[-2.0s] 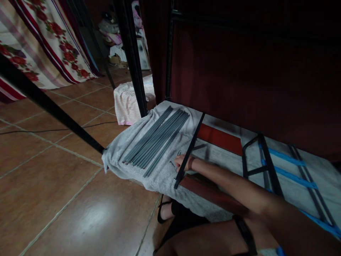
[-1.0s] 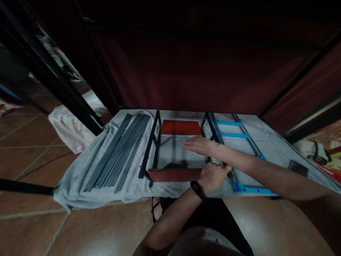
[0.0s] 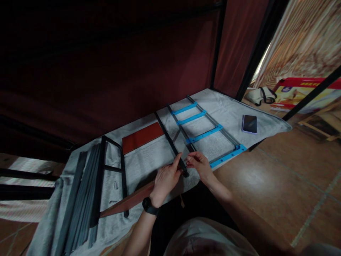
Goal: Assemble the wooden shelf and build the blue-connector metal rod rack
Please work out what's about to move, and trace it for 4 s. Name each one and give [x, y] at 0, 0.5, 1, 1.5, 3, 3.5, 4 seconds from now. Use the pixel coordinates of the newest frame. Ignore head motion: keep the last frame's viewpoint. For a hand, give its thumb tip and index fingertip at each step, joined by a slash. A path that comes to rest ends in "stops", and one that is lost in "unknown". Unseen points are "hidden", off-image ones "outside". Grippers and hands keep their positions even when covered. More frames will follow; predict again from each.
left hand: [178, 171]/[180, 154] [177, 168]/[176, 153] [177, 168]/[178, 166] [177, 168]/[178, 166] stops
right hand: [188, 158]/[189, 157] [187, 158]/[188, 158] [185, 159]/[187, 160] [185, 160]/[186, 162] [182, 157]/[184, 165] [185, 158]/[186, 166] [186, 161]/[187, 167]

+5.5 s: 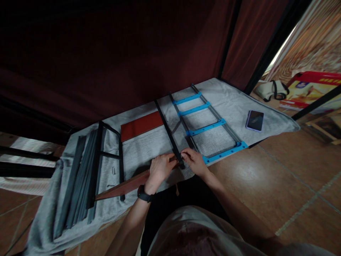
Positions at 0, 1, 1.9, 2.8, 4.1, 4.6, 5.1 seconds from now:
reddish-brown wooden shelf board: [134, 183] [135, 182] [137, 181] [140, 177] [138, 181] [133, 183] [132, 184]

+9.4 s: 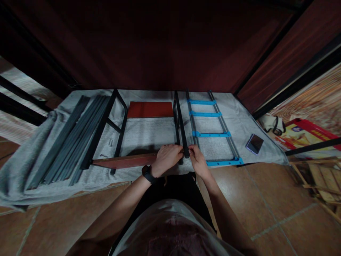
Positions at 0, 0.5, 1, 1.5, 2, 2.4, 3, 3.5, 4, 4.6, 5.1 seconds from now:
left hand: [181, 154]/[180, 155] [181, 154]/[180, 156] [181, 154]/[180, 155] [181, 154]/[180, 156] [181, 154]/[180, 155] [181, 154]/[180, 156] [180, 154]/[180, 156] [181, 153]/[180, 155] [181, 154]/[181, 155] [181, 153]/[181, 155] [172, 160]/[174, 151]

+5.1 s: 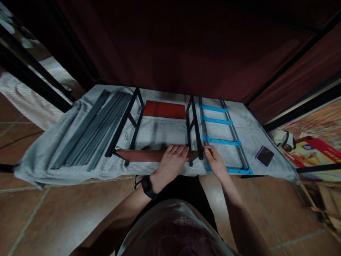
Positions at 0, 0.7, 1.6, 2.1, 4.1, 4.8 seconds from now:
reddish-brown wooden shelf board: [156, 156] [154, 159] [153, 160] [153, 162] [163, 159] [166, 157]
black metal side frame: [193, 126] [181, 127] [176, 128] [173, 128] [178, 129] [180, 129]
black metal side frame: [132, 121] [134, 123] [136, 126] stops
left hand: [187, 159]/[190, 151] [111, 164]/[109, 155] [121, 157]/[119, 150] [120, 158]/[120, 150] [122, 162]/[126, 164] [122, 162]/[127, 162]
right hand: [206, 150]/[204, 149] [162, 158]/[159, 152] [151, 159]/[149, 153] [129, 158]/[114, 147] [122, 159]/[106, 155] [121, 159]/[108, 155]

